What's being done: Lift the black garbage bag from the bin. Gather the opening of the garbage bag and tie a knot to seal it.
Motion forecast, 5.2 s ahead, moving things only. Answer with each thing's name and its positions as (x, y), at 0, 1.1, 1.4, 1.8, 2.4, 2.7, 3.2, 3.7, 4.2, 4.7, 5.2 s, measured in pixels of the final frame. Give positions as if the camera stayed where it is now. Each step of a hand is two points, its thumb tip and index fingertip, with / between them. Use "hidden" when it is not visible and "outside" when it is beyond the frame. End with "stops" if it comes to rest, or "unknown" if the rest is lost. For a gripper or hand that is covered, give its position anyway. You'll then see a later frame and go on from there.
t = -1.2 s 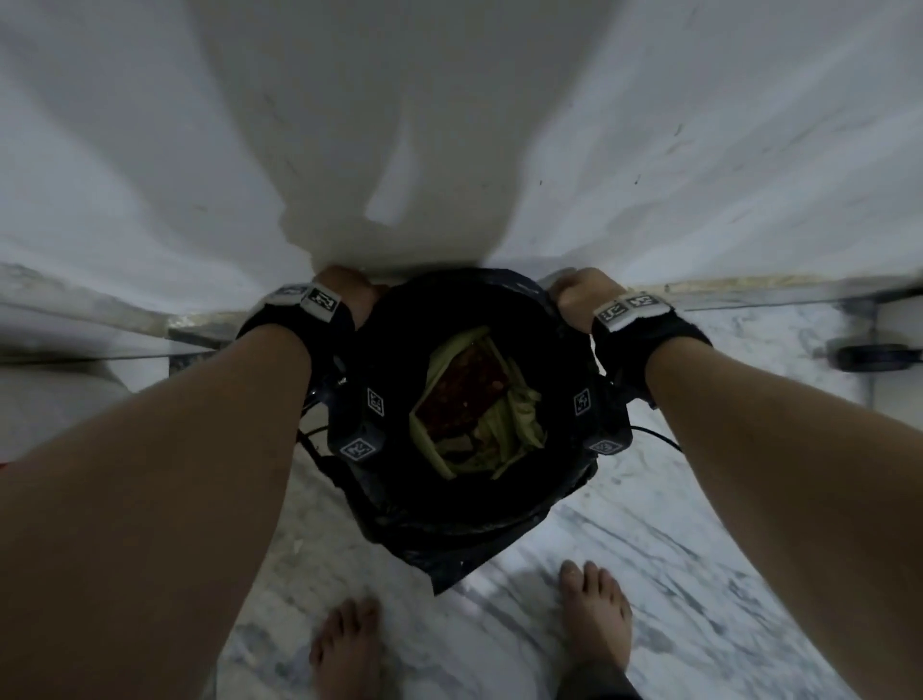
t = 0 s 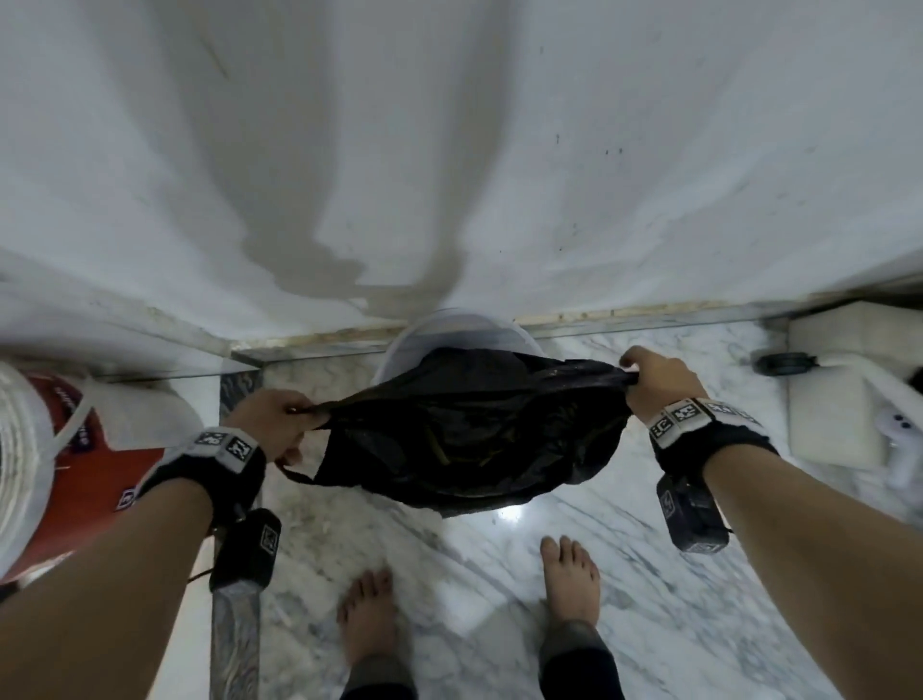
black garbage bag: (476, 430) (491, 395) (479, 399) (469, 384) (466, 407) (465, 399) (470, 394) (468, 401) (461, 394) stops
left hand: (324, 413)/(318, 428) (488, 292)/(501, 280) (474, 285)/(477, 276) (363, 297)/(370, 294) (334, 353)/(346, 352) (355, 316)/(359, 318) (358, 350)/(366, 354) (379, 355)/(387, 365) (393, 359)/(381, 355) (402, 340)/(397, 348) (414, 311)/(400, 341)
right hand: (633, 384)/(624, 373) (504, 303)/(466, 263) (472, 301)/(484, 302) (548, 300)/(540, 307) (546, 384)/(569, 400) (539, 333)/(544, 348) (578, 338)/(594, 358) (542, 292)/(581, 310) (564, 334)/(529, 337) (500, 333)/(519, 355) (518, 277)/(545, 310)

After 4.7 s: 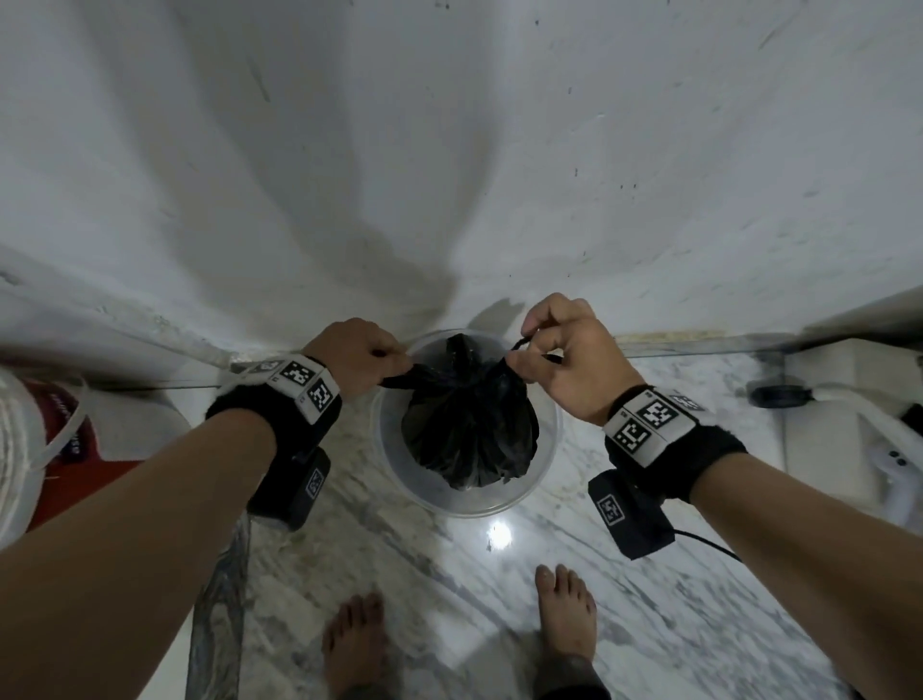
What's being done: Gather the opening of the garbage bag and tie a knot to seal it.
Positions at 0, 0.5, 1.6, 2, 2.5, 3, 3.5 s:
left hand: (411, 359)/(405, 367) (424, 331)/(410, 360) (430, 329)/(460, 320) (490, 348)/(496, 339) (435, 321)/(449, 309) (422, 337)/(434, 340) (461, 361)/(453, 375)
right hand: (510, 356)/(528, 379) (529, 301)/(555, 335) (533, 345)/(500, 318) (489, 370)/(471, 351) (534, 340)/(546, 341) (573, 363)/(575, 370) (618, 369)/(623, 370)

